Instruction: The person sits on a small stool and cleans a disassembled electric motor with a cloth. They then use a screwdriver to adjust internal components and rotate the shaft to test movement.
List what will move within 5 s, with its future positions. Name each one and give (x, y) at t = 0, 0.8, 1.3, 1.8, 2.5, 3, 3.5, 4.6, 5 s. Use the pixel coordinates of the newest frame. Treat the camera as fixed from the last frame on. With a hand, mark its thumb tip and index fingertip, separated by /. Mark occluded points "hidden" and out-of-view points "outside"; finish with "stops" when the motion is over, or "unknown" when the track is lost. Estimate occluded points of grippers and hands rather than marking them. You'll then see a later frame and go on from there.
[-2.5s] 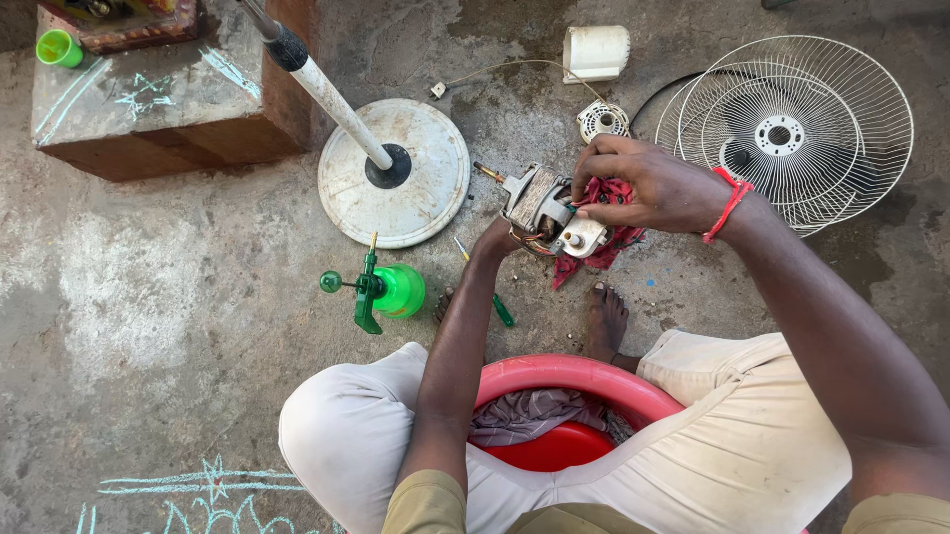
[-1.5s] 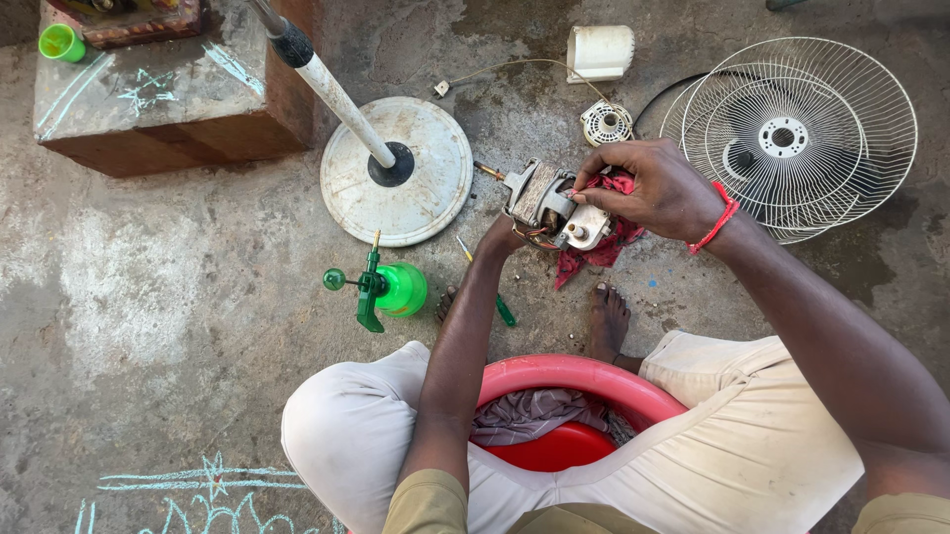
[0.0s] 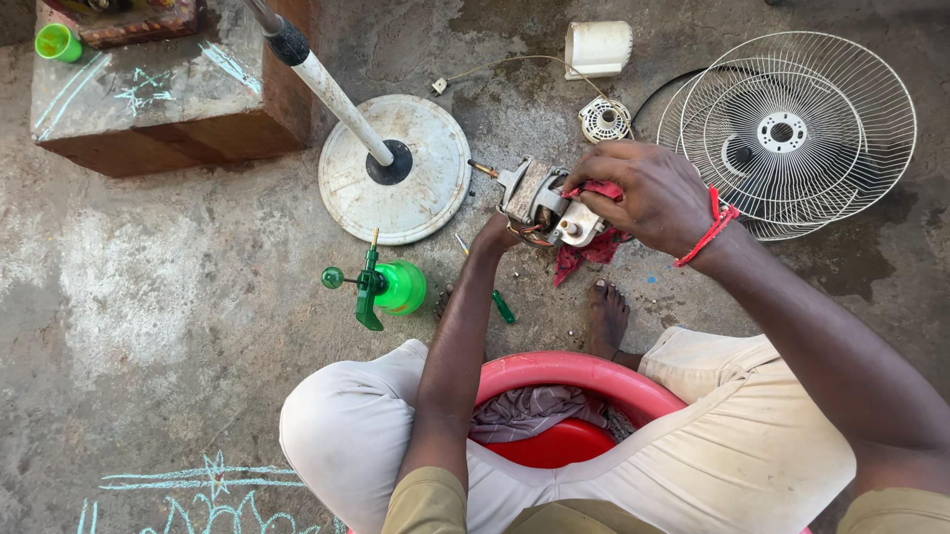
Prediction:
electric fan motor: (542, 200) (551, 204) (549, 200) (546, 225) (523, 221) (513, 204) (511, 189) (507, 168) (515, 167)
red patterned cloth: (598, 234) (605, 225) (601, 235) (627, 202) (602, 225) (612, 226) (599, 229) (603, 212) (600, 217)
left hand: (546, 214)/(548, 205) (554, 222)/(553, 216) (551, 212)/(553, 215) (546, 235)/(549, 209) (530, 217)/(537, 201) (523, 213)/(527, 200) (518, 198)/(525, 184) (524, 184)/(528, 175) (520, 179)/(524, 168)
right hand: (581, 203)/(578, 189) (590, 217)/(587, 198) (591, 193)/(592, 183) (616, 189)/(608, 165) (574, 227)/(562, 218) (593, 210)/(582, 199) (583, 210)/(572, 181) (586, 148)/(568, 140) (581, 157)/(577, 139)

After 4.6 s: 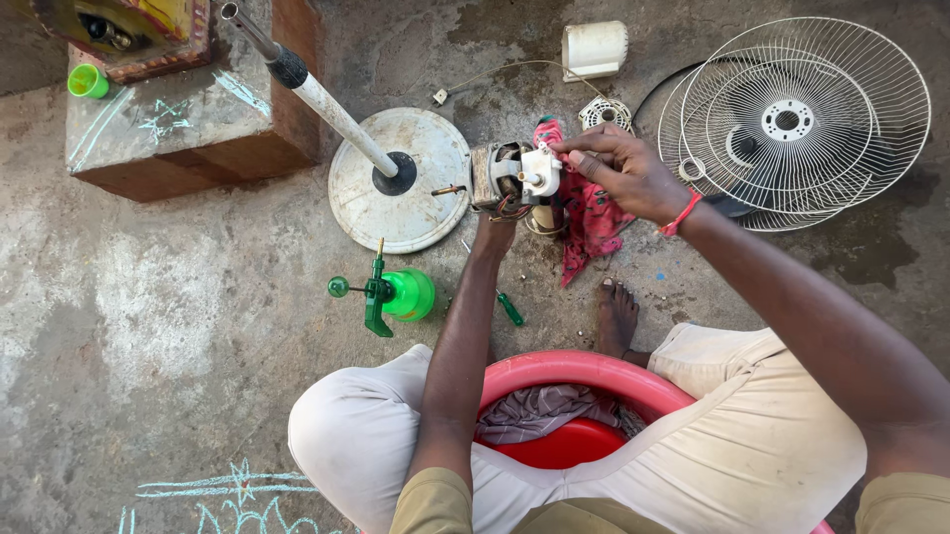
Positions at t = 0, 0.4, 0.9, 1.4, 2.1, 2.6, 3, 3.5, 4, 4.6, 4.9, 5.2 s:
red patterned cloth: (594, 217) (593, 222) (641, 214) (593, 236) (594, 224) (596, 235) (618, 199) (577, 226) (580, 224) (613, 175) (583, 225) (589, 205)
left hand: (525, 192)/(529, 184) (520, 188)/(524, 177) (534, 200)/(538, 191) (526, 200)/(528, 185) (515, 196)/(517, 179) (530, 209)/(535, 197) (533, 198)/(534, 189) (532, 195)/(527, 183) (535, 195)/(533, 186) (515, 186)/(516, 174) (543, 188)/(541, 178) (549, 188)/(544, 176)
right hand: (573, 156)/(556, 149) (571, 164)/(566, 146) (635, 156)/(638, 153) (570, 190)/(562, 178) (587, 187)/(574, 177) (604, 197)/(583, 189) (617, 148)/(612, 138) (561, 174)/(563, 158) (571, 176)/(569, 156) (620, 112)/(627, 113) (576, 186)/(547, 169) (587, 154)/(595, 137)

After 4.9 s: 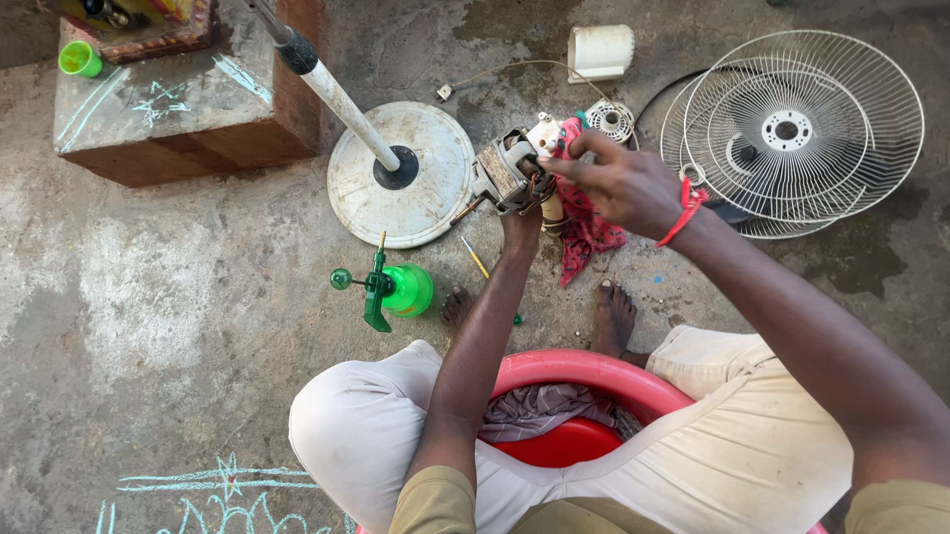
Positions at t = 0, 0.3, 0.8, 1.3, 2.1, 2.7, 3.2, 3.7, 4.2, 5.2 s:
electric fan motor: (514, 168) (522, 169) (512, 172) (517, 171) (520, 173) (517, 170) (514, 166) (516, 166) (543, 167) (553, 160)
red patterned cloth: (585, 223) (597, 202) (558, 218) (565, 225) (625, 178) (589, 219) (727, 195) (682, 254) (669, 250) (669, 250)
left hand: (540, 187)/(538, 177) (546, 187)/(542, 175) (527, 186)/(535, 174) (521, 185)/(529, 171) (532, 194)/(537, 185) (532, 193)/(532, 183) (531, 193)/(530, 184) (535, 197)/(532, 187) (561, 198)/(561, 185) (537, 180)/(521, 181)
right hand: (577, 184)/(550, 166) (591, 151)/(600, 134) (549, 202)/(547, 179) (561, 190)/(546, 163) (663, 103)/(654, 114) (584, 166)/(578, 153) (796, 110)/(775, 111) (655, 222)/(662, 194) (551, 219)/(562, 133) (571, 201)/(566, 151)

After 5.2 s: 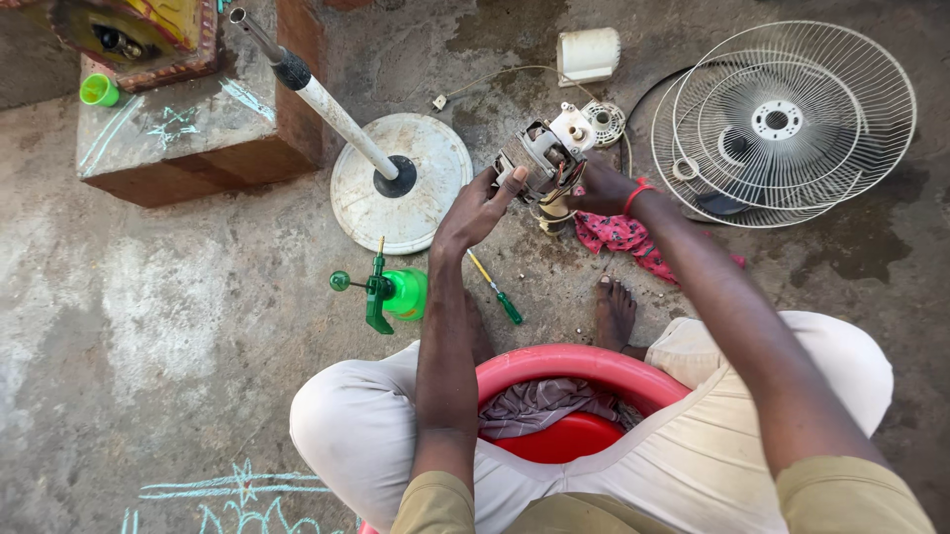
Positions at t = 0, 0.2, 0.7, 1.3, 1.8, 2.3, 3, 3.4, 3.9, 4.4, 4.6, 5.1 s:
electric fan motor: (543, 154) (543, 154) (524, 147) (555, 124) (563, 122) (561, 120) (570, 118) (560, 126) (552, 130) (547, 137) (548, 136) (566, 119)
green and yellow screwdriver: (494, 288) (494, 288) (494, 288) (494, 288) (494, 288) (488, 266) (448, 174) (492, 154) (496, 148) (478, 157) (472, 165) (534, 174)
left hand: (521, 172)/(512, 176) (523, 170)/(513, 203) (515, 146)/(494, 210) (499, 145)/(530, 183) (515, 291)/(490, 296) (496, 274)/(492, 286) (419, 184)/(406, 187) (453, 168)/(455, 167) (443, 168)/(456, 165) (445, 177)/(450, 177) (447, 182)/(445, 192) (485, 229)/(498, 195)
right hand: (566, 195)/(559, 146) (546, 179)/(544, 151) (519, 207)/(522, 190) (524, 186)/(535, 148) (521, 182)/(539, 144) (523, 174)/(538, 140) (537, 185)/(546, 148) (533, 192)/(538, 159) (527, 195)/(533, 160) (520, 199)/(524, 164) (524, 201)/(527, 165) (527, 180)/(541, 142)

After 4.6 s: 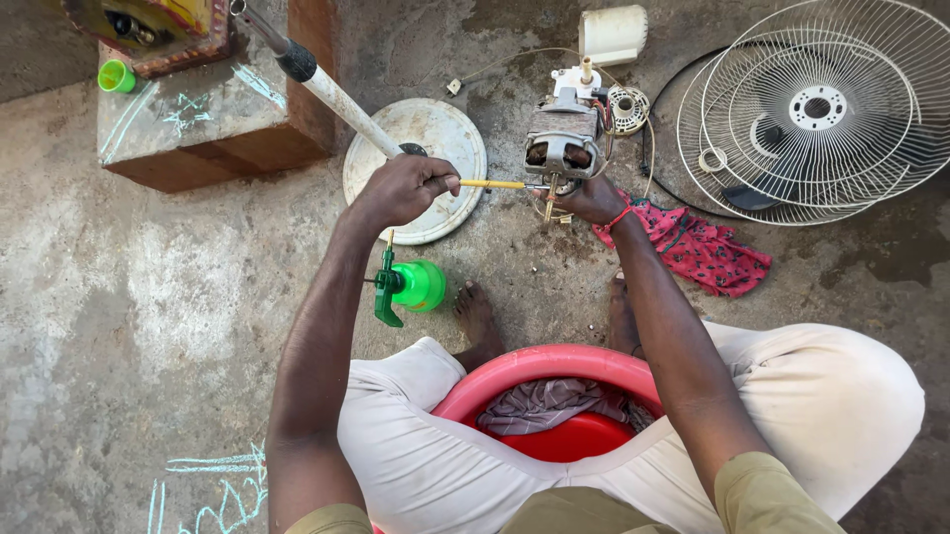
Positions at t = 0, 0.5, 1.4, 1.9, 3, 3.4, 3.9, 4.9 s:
electric fan motor: (566, 131) (585, 113) (585, 117) (568, 126) (585, 114) (595, 117) (590, 115) (593, 91)
green and yellow screwdriver: (466, 182) (522, 201) (514, 187) (517, 193) (507, 184) (520, 191) (509, 193) (491, 272)
left hand: (456, 184)/(454, 193) (493, 233)/(508, 198) (458, 212)/(495, 184) (461, 208)/(499, 188) (461, 203)/(493, 178) (475, 216)/(500, 194) (488, 202)/(499, 196) (504, 260)/(491, 263)
right hand: (539, 199)/(543, 161) (542, 178)/(558, 137) (554, 190)/(561, 157) (551, 195)/(552, 159) (537, 169)/(562, 131) (544, 160)/(574, 132) (543, 167)/(562, 136) (574, 173)/(581, 141)

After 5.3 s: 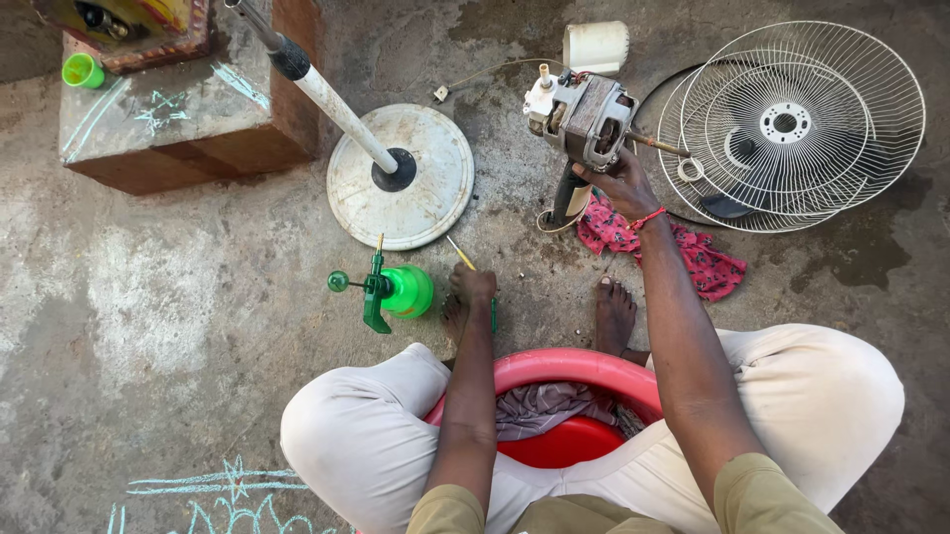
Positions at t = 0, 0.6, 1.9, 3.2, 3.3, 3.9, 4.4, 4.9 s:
electric fan motor: (586, 116) (596, 132) (586, 123) (529, 152) (529, 155) (522, 157) (516, 158) (515, 152)
green and yellow screwdriver: (475, 274) (480, 248) stops
left hand: (491, 272)/(462, 265) (556, 222)/(532, 174) (583, 215)/(557, 179) (552, 191)/(541, 188) (552, 193)/(543, 184) (543, 194)/(542, 177) (546, 197)/(534, 177) (534, 190)/(525, 174)
right hand: (579, 174)/(581, 153) (576, 192)/(566, 160) (558, 186)/(572, 147) (556, 163)/(560, 119) (557, 164)/(559, 122) (580, 132)/(580, 118) (584, 134)/(592, 126) (587, 127)/(593, 122)

